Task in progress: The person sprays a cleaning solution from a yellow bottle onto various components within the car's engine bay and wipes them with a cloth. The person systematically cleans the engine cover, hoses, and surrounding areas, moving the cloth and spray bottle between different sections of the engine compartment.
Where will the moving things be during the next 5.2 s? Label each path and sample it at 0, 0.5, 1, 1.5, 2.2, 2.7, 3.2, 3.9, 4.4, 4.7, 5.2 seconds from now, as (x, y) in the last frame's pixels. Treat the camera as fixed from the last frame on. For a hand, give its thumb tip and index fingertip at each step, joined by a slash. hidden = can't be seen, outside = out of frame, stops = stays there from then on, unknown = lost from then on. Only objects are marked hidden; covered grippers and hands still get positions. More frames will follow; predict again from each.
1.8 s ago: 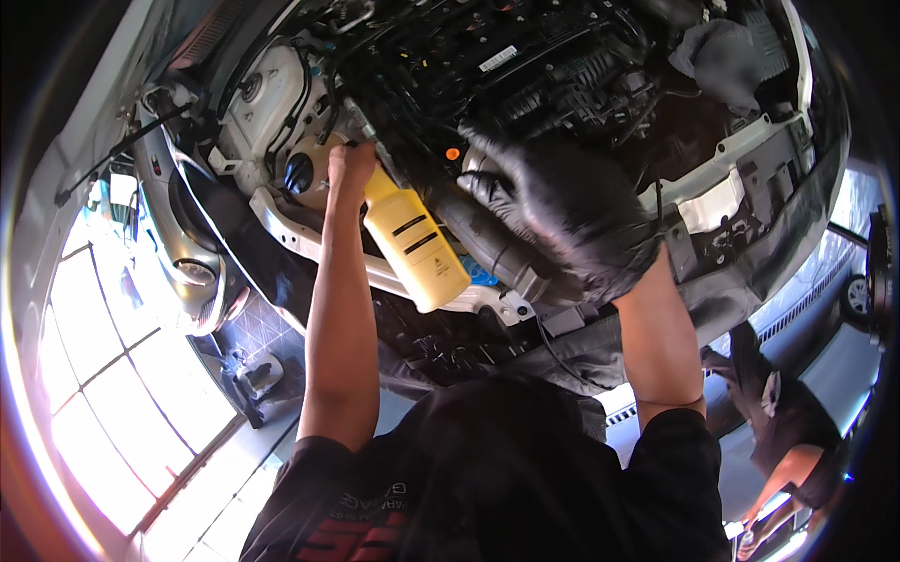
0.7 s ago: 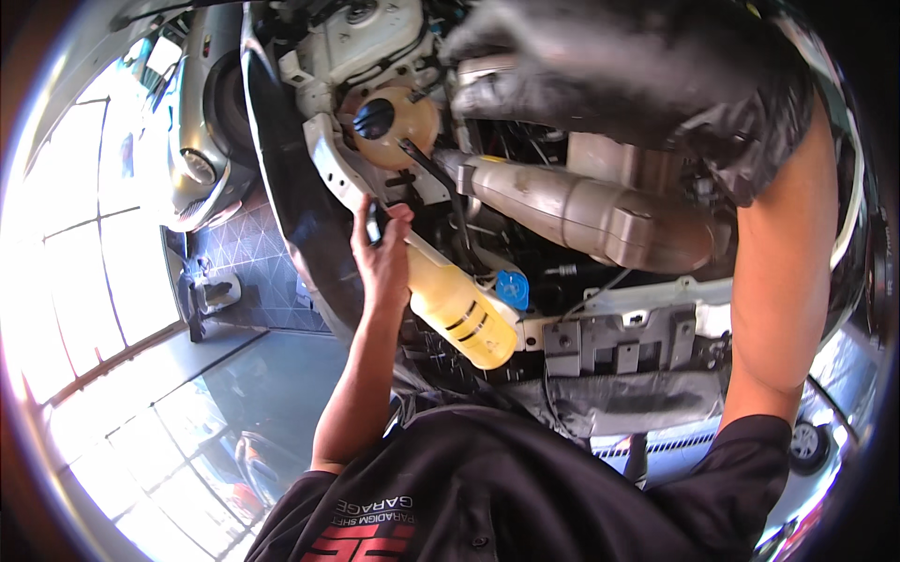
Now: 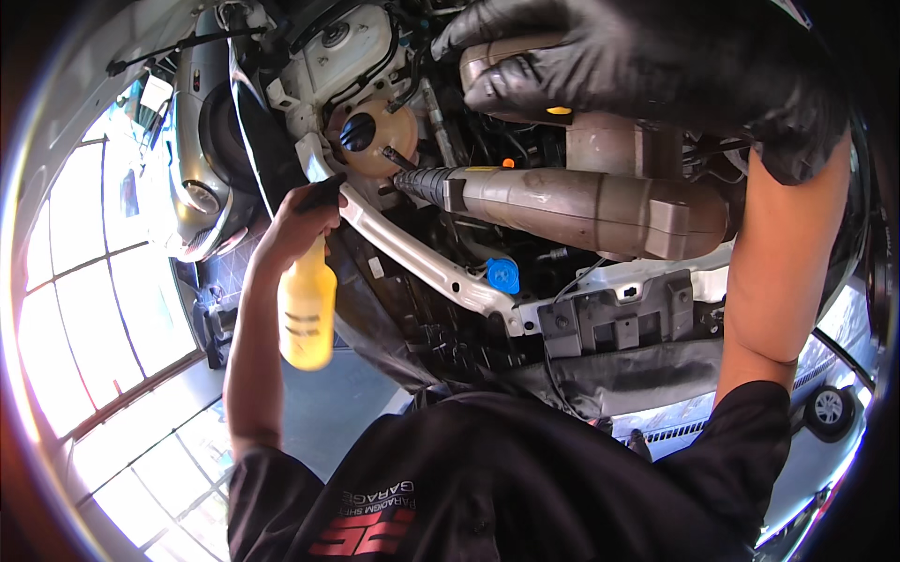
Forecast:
yellow spray bottle: (307, 298) (308, 262) (310, 253) (321, 349) (349, 358) (320, 348) (312, 377) (385, 425) (395, 393) (429, 331) (431, 331)
grey corded air blower: (605, 183) (465, 192) (442, 224) (505, 445) (418, 474) (492, 455) (484, 313) (497, 227) (489, 209) (500, 192) (498, 252)
left hand: (332, 214)/(342, 202) (351, 214)/(352, 202) (356, 202)/(356, 195) (336, 285)/(328, 259) (361, 314)/(364, 290) (343, 306)/(349, 276) (324, 337)/(338, 309) (403, 427)/(421, 400) (398, 347)/(445, 308) (465, 289)/(489, 246) (486, 248)/(508, 218)
right hand: (589, 93)/(558, 77) (369, 151)/(379, 132) (363, 176)/(378, 161) (506, 425)/(509, 353) (440, 482)/(444, 452) (519, 479)/(552, 460) (553, 310)/(555, 288) (572, 197)/(564, 194) (524, 194)/(561, 172) (491, 202)/(557, 190) (434, 302)/(477, 280)

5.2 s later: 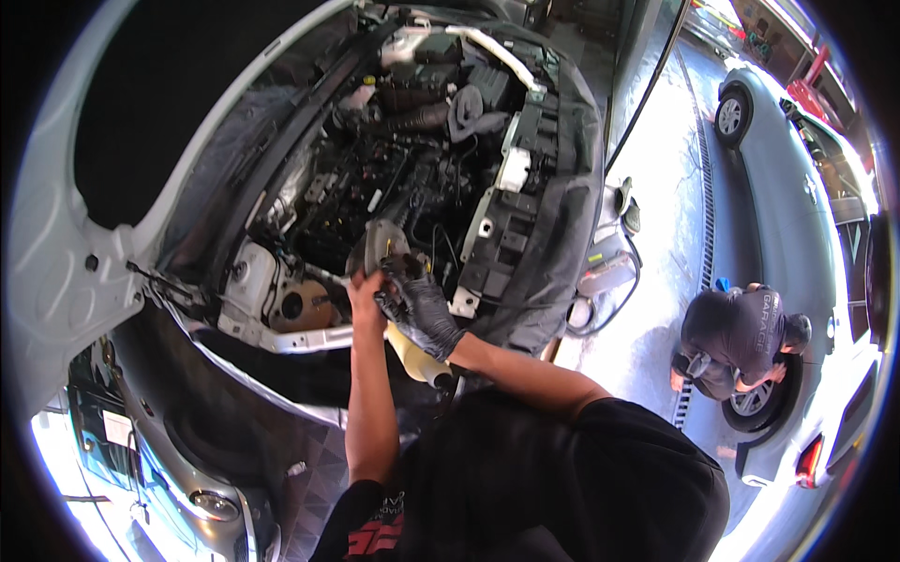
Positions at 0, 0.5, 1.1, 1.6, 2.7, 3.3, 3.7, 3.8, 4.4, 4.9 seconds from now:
yellow spray bottle: (418, 357) (409, 369) (399, 361) (495, 380) (597, 217) (592, 207) (582, 182) (567, 167) (488, 187) (481, 230)
grey corded air blower: (385, 256) (383, 266) (365, 279) (358, 312) (426, 243) (470, 161) (452, 163) (435, 172) (430, 265) (426, 278)
left hand: (385, 269)/(382, 253) (402, 266)/(394, 257) (350, 270)/(363, 271) (345, 339)/(358, 300) (430, 222)/(433, 228) (481, 127)/(482, 136) (468, 139)/(464, 147) (467, 150)/(454, 161) (490, 263)/(450, 241) (497, 253)/(476, 237)
right hand: (381, 300)/(384, 265) (447, 392)/(416, 375) (419, 425)/(397, 427) (498, 385)/(490, 357) (583, 222)/(568, 204) (575, 180)/(567, 171) (566, 160)/(557, 146) (555, 154)/(543, 138) (466, 250)/(419, 221) (484, 128)/(474, 122)

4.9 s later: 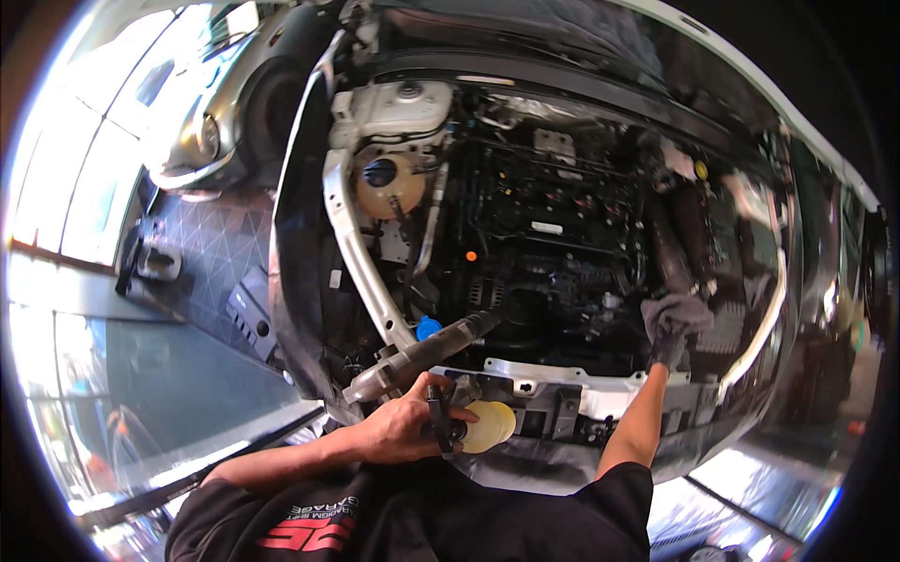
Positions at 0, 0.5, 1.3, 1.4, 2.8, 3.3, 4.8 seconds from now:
yellow spray bottle: (482, 424) (447, 427) (437, 427) (443, 435) (483, 436) (469, 239) (539, 189)
grey corded air blower: (411, 368) (376, 378) (365, 387) (366, 392) (415, 168) (466, 176) (564, 188)
grey microfiber cloth: (676, 316) (488, 193) (317, 299) stops
left hand: (453, 451)/(473, 420) (433, 454)/(450, 423) (412, 438)/(424, 394) (399, 423)/(411, 377) (419, 96)/(430, 92) (477, 129)/(471, 117) (584, 148)/(577, 135)
right hand: (659, 329)/(664, 315) (542, 212)/(536, 199) (443, 419)/(475, 392) (452, 425)/(489, 401) (512, 394)/(535, 371) (504, 157)/(510, 148) (599, 146)/(598, 138)

